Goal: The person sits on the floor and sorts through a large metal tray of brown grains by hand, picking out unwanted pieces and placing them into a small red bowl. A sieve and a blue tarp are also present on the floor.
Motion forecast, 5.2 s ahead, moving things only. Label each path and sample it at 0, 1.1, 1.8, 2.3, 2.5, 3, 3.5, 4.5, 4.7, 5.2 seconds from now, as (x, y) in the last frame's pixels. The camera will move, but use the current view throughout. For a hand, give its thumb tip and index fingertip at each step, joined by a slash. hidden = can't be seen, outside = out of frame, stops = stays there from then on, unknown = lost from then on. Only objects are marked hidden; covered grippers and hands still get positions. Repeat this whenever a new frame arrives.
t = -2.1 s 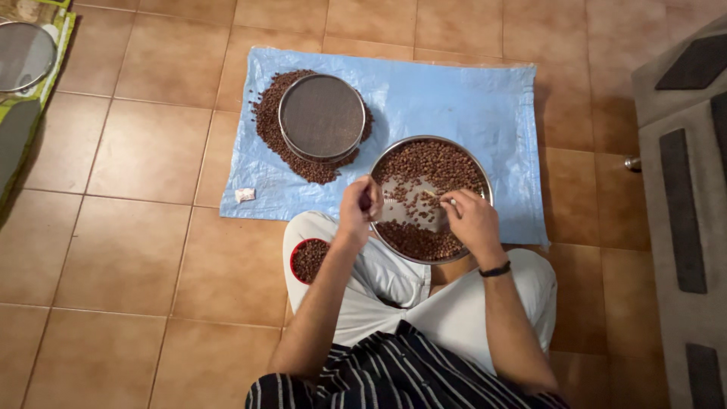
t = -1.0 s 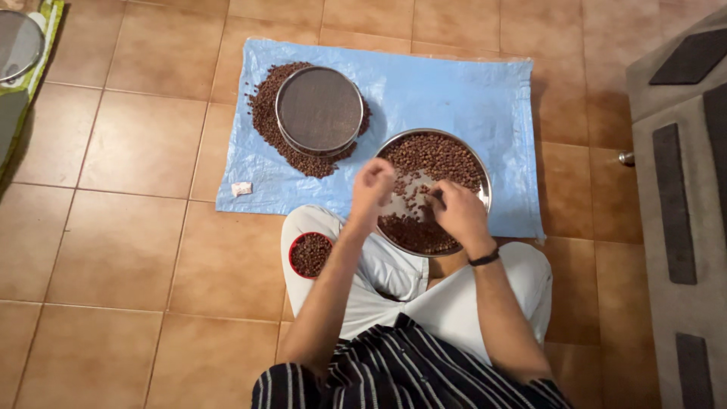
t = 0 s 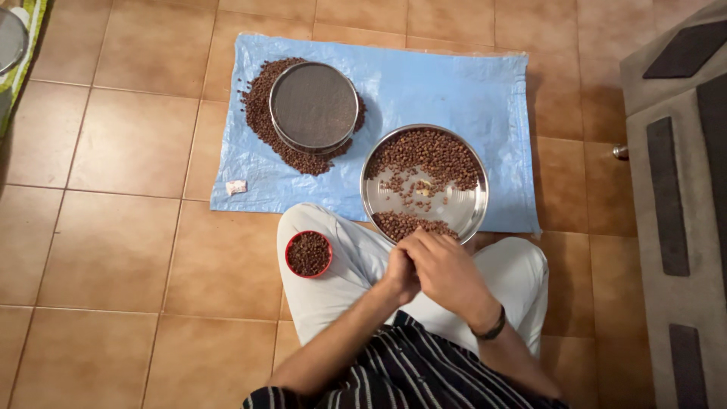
left hand: (420, 236)/(441, 241) (326, 196)/(335, 210) (323, 205)/(333, 215) (326, 206)/(336, 216) (331, 209)/(341, 219) (348, 214)/(364, 228) (324, 211)/(345, 232) (372, 186)/(372, 173) (378, 179)/(385, 167) (383, 182)/(391, 175)
right hand: (416, 260)/(406, 248) (439, 203)/(433, 181) (412, 219)/(413, 215) (410, 216)/(410, 204) (412, 210)/(412, 202) (415, 210)/(419, 208) (403, 228)/(405, 224) (426, 199)/(426, 178) (425, 200)/(419, 186) (436, 187)/(430, 173)

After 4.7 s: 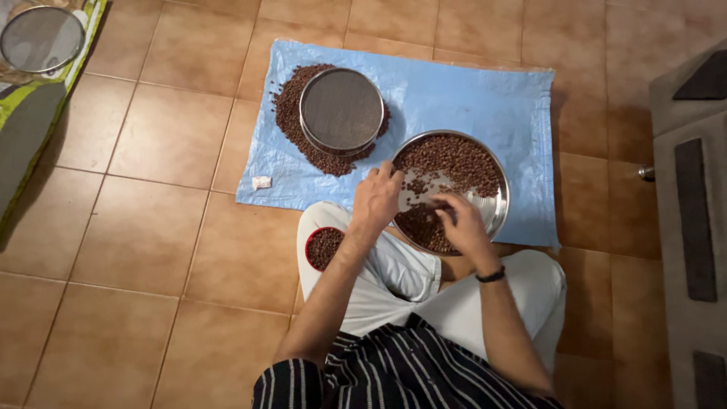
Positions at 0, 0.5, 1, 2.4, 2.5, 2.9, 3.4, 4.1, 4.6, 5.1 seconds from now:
left hand: (394, 188)/(401, 176) (399, 191)/(407, 185) (409, 173)/(418, 168) (411, 166)/(418, 161) (412, 167)/(419, 161) (433, 165)/(431, 162) (435, 150)/(448, 161) (433, 141)/(438, 144) (428, 143)/(443, 142) (437, 139)/(451, 138)
right hand: (439, 211)/(434, 197) (451, 198)/(446, 184) (461, 195)/(459, 188) (446, 169)/(436, 163) (443, 169)/(436, 166) (447, 171)/(443, 161) (463, 168)/(461, 162) (470, 158)/(474, 152) (451, 174)/(453, 161) (456, 169)/(454, 167)

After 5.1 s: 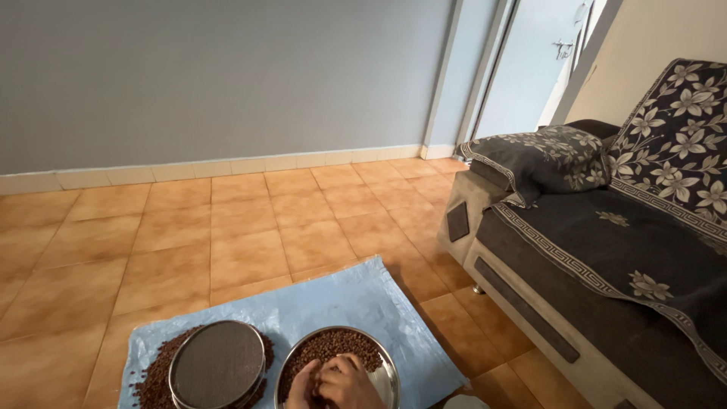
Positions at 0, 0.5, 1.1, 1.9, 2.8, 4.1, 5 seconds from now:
left hand: (302, 365)/(316, 355) (297, 363)/(316, 342) (264, 402)/(273, 391) outside (331, 397)/(330, 387) (324, 399)/(318, 392) (338, 394)/(341, 387)
right hand: (322, 393)/(321, 391) (313, 400)/(315, 398) (329, 406)/(327, 403) (348, 405)/(338, 391) (362, 385)/(357, 378) (367, 370)/(362, 368) (369, 390)/(361, 381)

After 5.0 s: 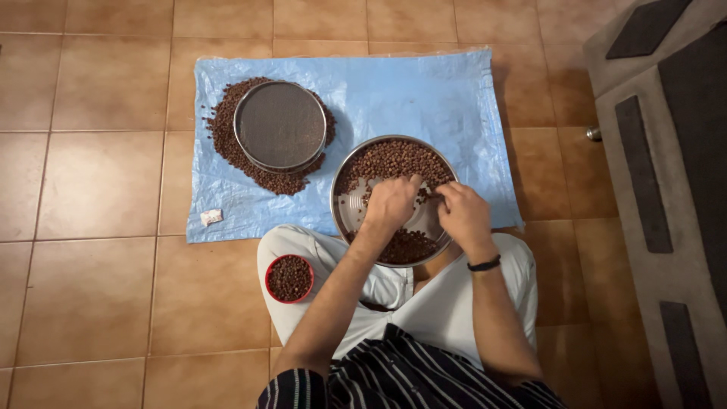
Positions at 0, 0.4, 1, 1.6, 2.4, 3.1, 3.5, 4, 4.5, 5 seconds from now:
small handful of brown grains: hidden hidden hidden (362, 221) hidden hidden hidden hidden (303, 253) (300, 267)
left hand: (406, 192)/(411, 186) (403, 179)/(403, 183) (402, 202)/(400, 197) (353, 192)/(365, 202) (414, 236)/(426, 256) (399, 211)/(393, 208) (396, 212)/(400, 206) (401, 212)/(400, 209) (298, 236)/(298, 241) (306, 257)/(300, 246)
right hand: (443, 201)/(437, 190) (438, 199)/(435, 195) (430, 200)/(428, 194) (425, 198)/(427, 193) (419, 274)/(402, 261) (439, 211)/(439, 203) (434, 210)/(432, 205) (429, 211)/(427, 202) (421, 210)/(420, 206) (416, 225)/(415, 221)

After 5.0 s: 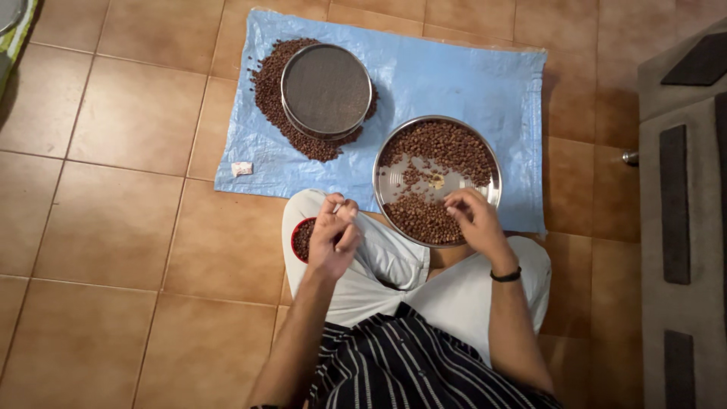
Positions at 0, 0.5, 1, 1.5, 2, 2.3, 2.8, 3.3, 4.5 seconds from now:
small handful of brown grains: (336, 225) (306, 230) (315, 234) (273, 231) hidden hidden hidden hidden hidden
left hand: (343, 217)/(339, 205) (301, 222)/(303, 215) (314, 217)/(320, 216) (262, 216)/(272, 212) (297, 204)/(315, 227) (275, 207)/(308, 209) (291, 204)/(310, 206) (376, 184)/(376, 173) (379, 182)/(387, 171)
right hand: (450, 208)/(450, 204) (425, 197)/(426, 193) (410, 187)/(408, 184) (399, 181)/(397, 180) (356, 220)/(348, 215) (418, 207)/(415, 201) (435, 192)/(434, 180) (425, 192)/(416, 184) (417, 179)/(419, 176)

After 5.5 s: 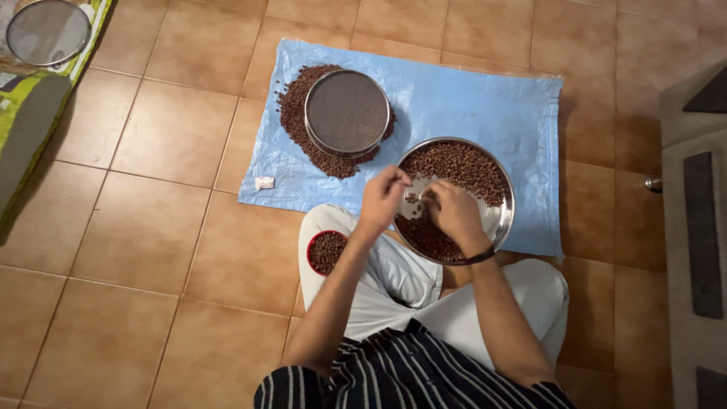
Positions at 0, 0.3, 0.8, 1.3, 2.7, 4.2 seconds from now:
left hand: (401, 181)/(406, 181) (409, 197)/(415, 194) (409, 198)/(413, 192) (380, 183)/(383, 187) (404, 203)/(406, 199) (402, 205)/(403, 195)
right hand: (425, 200)/(426, 195) (438, 200)/(433, 193) (495, 193)/(487, 190) (454, 203)/(445, 193) (434, 213)/(427, 204) (463, 204)/(470, 184)

